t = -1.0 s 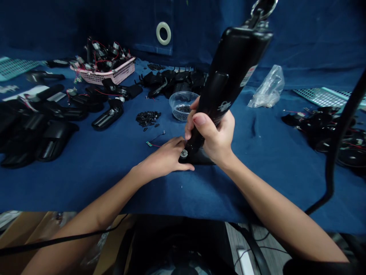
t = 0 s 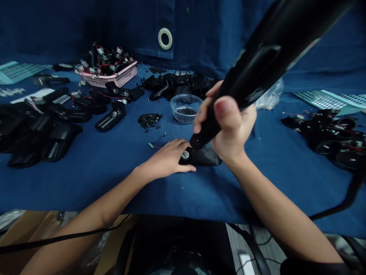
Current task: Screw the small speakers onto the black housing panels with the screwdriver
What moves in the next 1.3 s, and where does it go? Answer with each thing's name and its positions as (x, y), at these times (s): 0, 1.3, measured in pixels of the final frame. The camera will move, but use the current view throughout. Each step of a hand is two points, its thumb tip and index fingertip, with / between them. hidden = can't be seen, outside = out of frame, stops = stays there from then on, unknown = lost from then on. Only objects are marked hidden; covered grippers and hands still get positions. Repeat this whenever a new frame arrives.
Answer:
black electric screwdriver: (257, 65) (257, 138)
black housing panel with speaker: (200, 157) (208, 144)
left hand: (196, 169)/(195, 147) (199, 149)/(198, 136)
right hand: (217, 93)/(208, 98) (219, 150)/(213, 140)

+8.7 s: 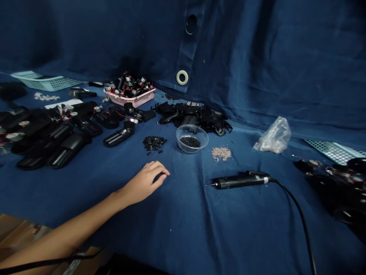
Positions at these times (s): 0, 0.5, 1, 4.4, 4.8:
small round speaker with wires: hidden hidden (323, 148) (188, 199) (188, 199)
left hand: (166, 176)/(170, 177) (166, 176)/(170, 177) (207, 193)/(209, 181) (139, 69)/(148, 68) (171, 123)/(170, 115)

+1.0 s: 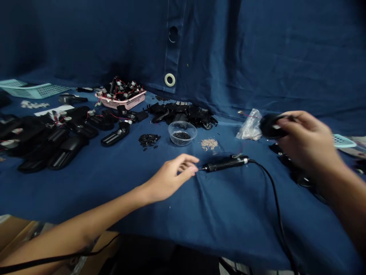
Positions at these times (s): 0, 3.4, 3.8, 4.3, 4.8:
small round speaker with wires: (273, 126) (183, 181) stops
black housing panel: hidden hidden hidden (161, 113) (156, 134)
left hand: (195, 167)/(197, 161) (134, 75)/(140, 74) (163, 121)/(162, 114) (163, 108)/(162, 110) (160, 140)/(161, 131)

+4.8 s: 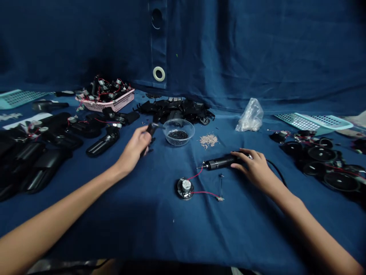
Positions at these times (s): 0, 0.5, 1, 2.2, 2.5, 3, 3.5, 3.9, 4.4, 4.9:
small round speaker with wires: (185, 188) (185, 188) (186, 188) (187, 183) (187, 183) (187, 183) (186, 184) (180, 177) (165, 185) (165, 185)
black housing panel: (148, 137) (159, 186) (161, 184) (175, 186) (175, 185) (174, 185) (177, 185) (183, 199) (182, 184) (182, 186)
left hand: (154, 144)/(154, 134) (164, 201)/(169, 170) (162, 189)/(167, 180) (172, 198)/(176, 186) (172, 199)/(177, 187) (173, 199)/(178, 188) (179, 193)/(180, 182) (184, 185)/(184, 178) (176, 191)/(163, 179) (173, 204)/(175, 178)
right hand: (233, 165)/(232, 153) (208, 173)/(204, 155) (186, 191)/(185, 180) (186, 189)/(185, 180) (186, 189)/(186, 180) (185, 196)/(182, 176) (184, 200)/(180, 172) (213, 164)/(211, 152) (211, 161)/(210, 152) (211, 161)/(210, 153)

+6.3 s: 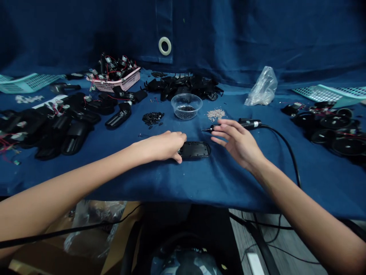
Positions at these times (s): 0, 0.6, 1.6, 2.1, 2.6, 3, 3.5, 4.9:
black electric screwdriver: (236, 125) hidden (263, 108) (262, 110) (260, 111) (258, 111) (241, 117) (229, 121)
tiny black screw: hidden hidden hidden hidden hidden (198, 102) (198, 118) (198, 119)
left hand: (181, 161)/(183, 145) (182, 162)/(184, 144) (184, 116)/(183, 114) (184, 109)/(185, 112) (185, 104)/(185, 106) (196, 100)/(198, 102) (196, 118)/(196, 118) (200, 124)/(198, 117)

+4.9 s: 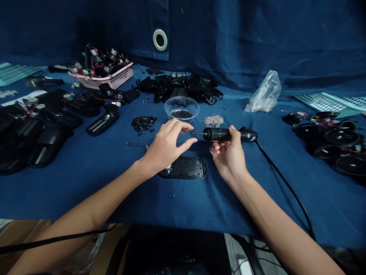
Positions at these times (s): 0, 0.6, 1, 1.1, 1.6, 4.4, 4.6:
black electric screwdriver: (229, 135) (280, 127) outside (350, 30) (269, 81) (238, 105) (241, 102)
small round speaker with wires: (168, 169) (172, 167) (174, 167) (186, 167) (189, 166) (191, 172) (190, 166)
black housing panel: (184, 168) (184, 168) (191, 168) (201, 167) (204, 166) (206, 175) (202, 168)
tiny black screw: (193, 134) (208, 134) (242, 152) (211, 147) hidden hidden hidden
left hand: (195, 140)/(193, 131) (196, 154)/(192, 140) (182, 181)/(183, 157) (194, 184)/(193, 157) (197, 182)/(195, 157) unknown
right hand: (232, 125)/(222, 135) (275, 120)/(267, 123) unknown

